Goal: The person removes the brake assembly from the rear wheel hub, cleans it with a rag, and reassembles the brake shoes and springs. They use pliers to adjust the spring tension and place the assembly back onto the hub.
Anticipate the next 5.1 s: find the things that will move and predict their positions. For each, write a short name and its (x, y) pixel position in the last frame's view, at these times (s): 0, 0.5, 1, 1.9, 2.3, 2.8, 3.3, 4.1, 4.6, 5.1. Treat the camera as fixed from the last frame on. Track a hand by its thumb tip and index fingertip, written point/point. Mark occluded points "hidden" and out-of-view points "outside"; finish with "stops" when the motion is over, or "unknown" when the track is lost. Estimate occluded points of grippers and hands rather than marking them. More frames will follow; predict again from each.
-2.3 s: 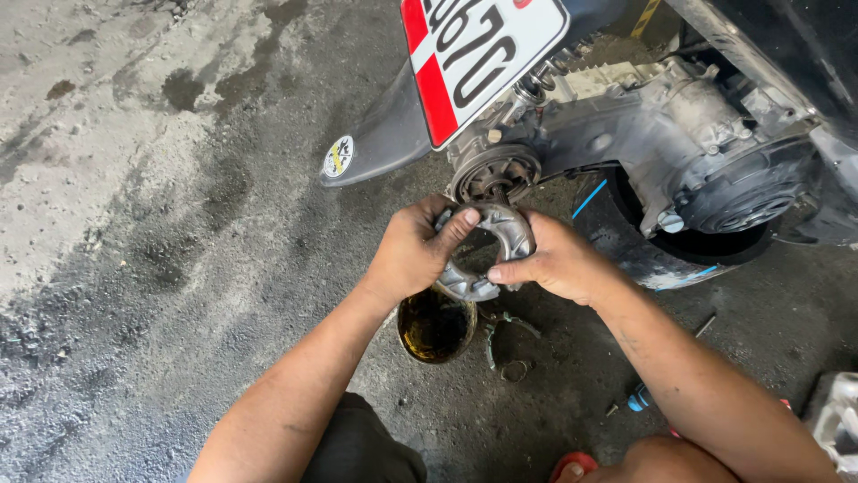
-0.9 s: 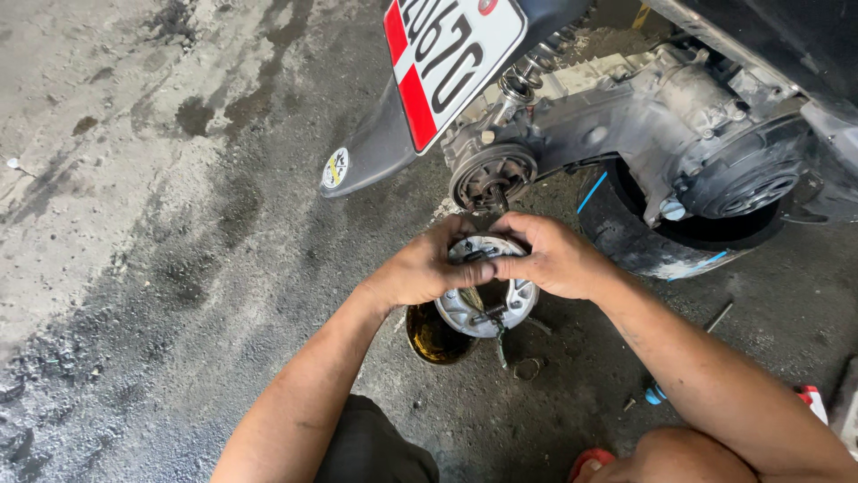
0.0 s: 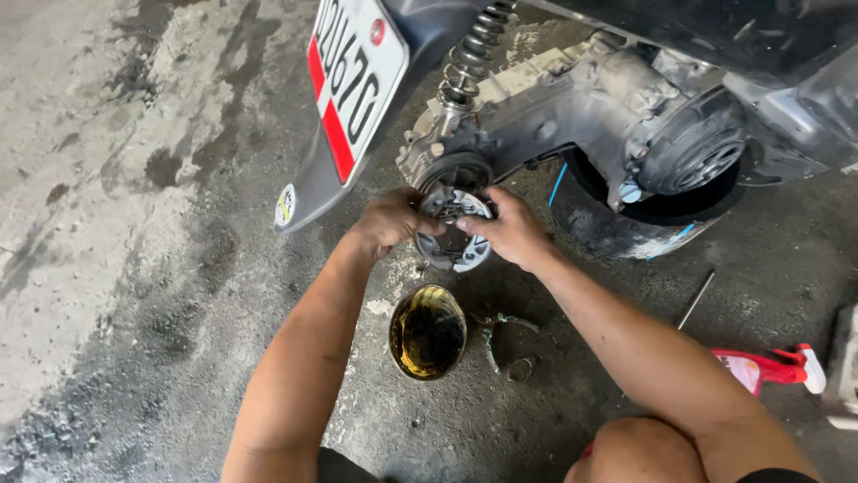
silver brake shoe pair with springs: (454, 229) (472, 221) (469, 218) (463, 213) (462, 213) (460, 210) (449, 211) (445, 214) (445, 208) (447, 205)
left hand: (446, 231)/(438, 208) (464, 216)/(455, 180) (462, 210)/(465, 177) (455, 208)/(456, 176) (455, 208)/(457, 179) (454, 213)/(456, 175) (438, 226)/(419, 213) (431, 227)/(409, 216) (430, 224)/(408, 213) (434, 207)/(402, 211)
right hand: (459, 222)/(466, 201) (483, 212)/(491, 206) (477, 217)/(481, 212) (466, 209)/(477, 212) (467, 226)/(481, 213) (463, 211)/(474, 195) (460, 216)/(473, 202) (453, 227)/(478, 204) (453, 220)/(476, 197) (454, 219)/(473, 200)

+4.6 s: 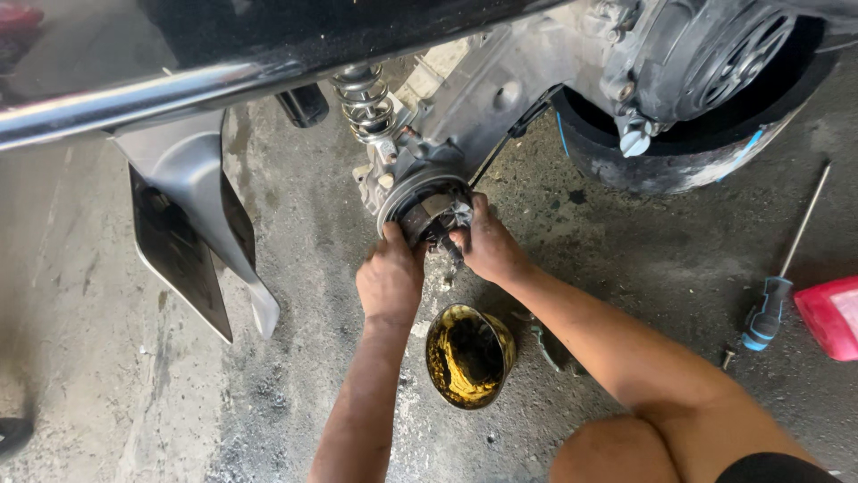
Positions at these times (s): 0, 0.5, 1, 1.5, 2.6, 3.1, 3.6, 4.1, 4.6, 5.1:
silver brake shoe pair with springs: (434, 220) (435, 215) (446, 206) (447, 206) (440, 212) (434, 220) (433, 221) (432, 212) (434, 214) (450, 198)
left hand: (423, 244)/(396, 243) (421, 225)/(391, 241) (443, 208)/(439, 183) (468, 207)/(441, 178) (442, 229)/(433, 175) (442, 257)/(384, 205) (434, 248)/(385, 204) (429, 217)/(395, 175) (359, 237)/(341, 231) (450, 223)/(451, 214)
right hand: (448, 228)/(465, 191) (449, 227)/(463, 196) (443, 221)/(459, 185) (441, 216)/(466, 182) (450, 195)/(460, 199) (440, 230)/(462, 150) (436, 230)/(450, 150) (444, 207)/(453, 178) (478, 190)/(485, 170) (475, 181)/(462, 137)

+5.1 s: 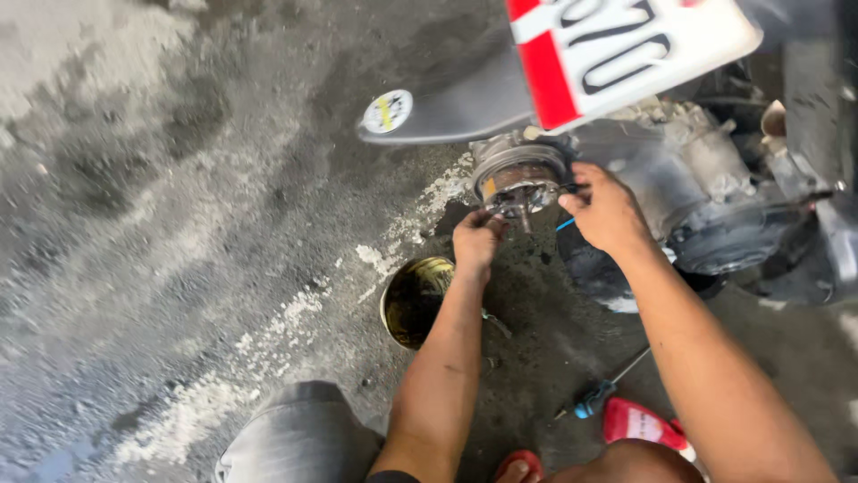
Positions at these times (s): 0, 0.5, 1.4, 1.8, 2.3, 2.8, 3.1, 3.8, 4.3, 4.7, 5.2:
left hand: (505, 207)/(499, 201) (519, 205)/(468, 180) (504, 208)/(474, 184) (501, 205)/(469, 180) (499, 205)/(459, 173) (506, 212)/(461, 174) (504, 204)/(465, 176) (507, 207)/(465, 176) (512, 210)/(464, 181) (516, 184)/(492, 136) (493, 186)/(481, 140)
right hand: (561, 200)/(575, 166) (537, 198)/(543, 130) (547, 185)/(555, 137) (550, 183)/(560, 136) (550, 185)/(551, 135) (556, 193)/(556, 138) (553, 183)/(551, 138) (556, 180)/(545, 138) (558, 181)/(572, 135) (538, 253)/(550, 233) (494, 218)/(503, 216)

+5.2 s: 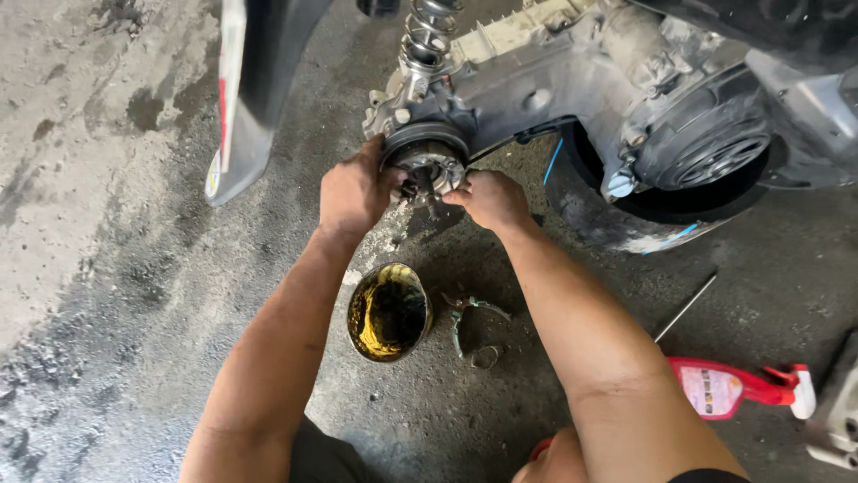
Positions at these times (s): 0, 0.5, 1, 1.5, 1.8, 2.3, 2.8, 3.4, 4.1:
left hand: (405, 175)/(377, 135) (402, 189)/(382, 143) (402, 198)/(394, 143) (407, 202)/(362, 129) (402, 199)/(361, 129) (380, 202)/(370, 171) (352, 270)/(340, 254) (415, 215)/(360, 151) (419, 214)/(375, 145)
right hand: (444, 200)/(461, 192) (442, 209)/(460, 185) (444, 222)/(455, 180) (443, 214)/(464, 184) (464, 219)/(488, 192) (461, 233)/(483, 208) (423, 204)/(447, 244) (434, 204)/(450, 218) (436, 221)/(458, 216)

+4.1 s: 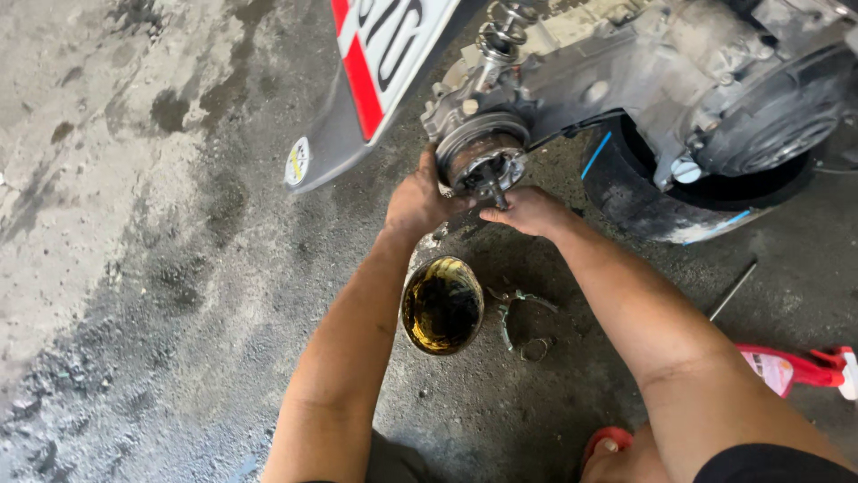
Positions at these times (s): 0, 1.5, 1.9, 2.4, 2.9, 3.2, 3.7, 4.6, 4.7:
left hand: (470, 209)/(426, 140) (468, 171)/(448, 131) (468, 160)/(451, 125) (472, 169)/(444, 128) (468, 164)/(443, 126) (369, 253)/(355, 260) (375, 264)/(356, 255) (386, 247)/(379, 235) (391, 241)/(386, 235)
right hand: (480, 216)/(498, 212) (489, 204)/(511, 179) (492, 190)/(520, 185) (492, 203)/(516, 192) (488, 209)/(511, 198) (540, 243)/(556, 222) (549, 214)/(568, 201) (594, 205)/(610, 202) (602, 205)/(620, 203)

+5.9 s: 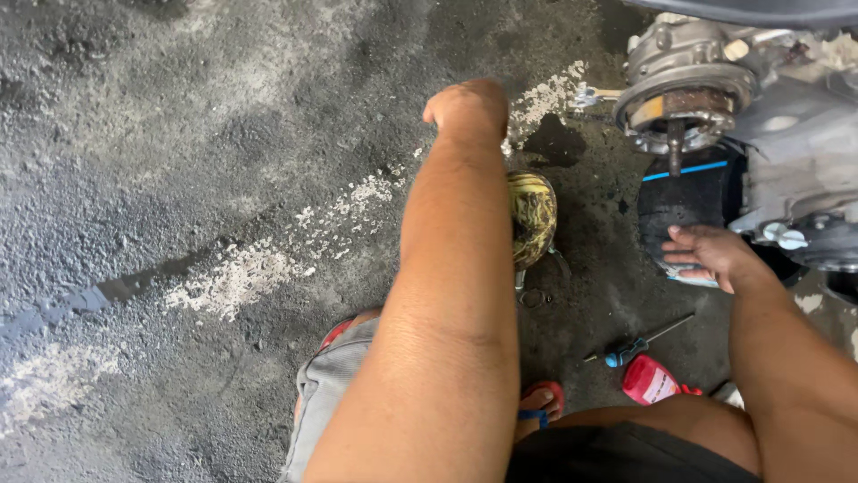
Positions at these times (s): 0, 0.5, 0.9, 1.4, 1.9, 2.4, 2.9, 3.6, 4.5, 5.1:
left hand: (493, 132)/(482, 106) (463, 148)/(437, 120) (448, 151)/(423, 129) (458, 142)/(437, 121) (589, 141)/(578, 130) (603, 129)/(596, 122) (588, 125)/(580, 117) (582, 124)/(580, 105) (600, 170)/(602, 127) (582, 129)/(566, 130)
right hand: (669, 226)/(667, 230) (633, 219)/(635, 220) (623, 221)/(633, 224) (606, 211)/(608, 190) (601, 195)/(603, 178) (604, 199)/(607, 184) (608, 202)/(610, 191) (614, 200)/(616, 194) (613, 194)/(620, 188) (590, 187)/(593, 178)

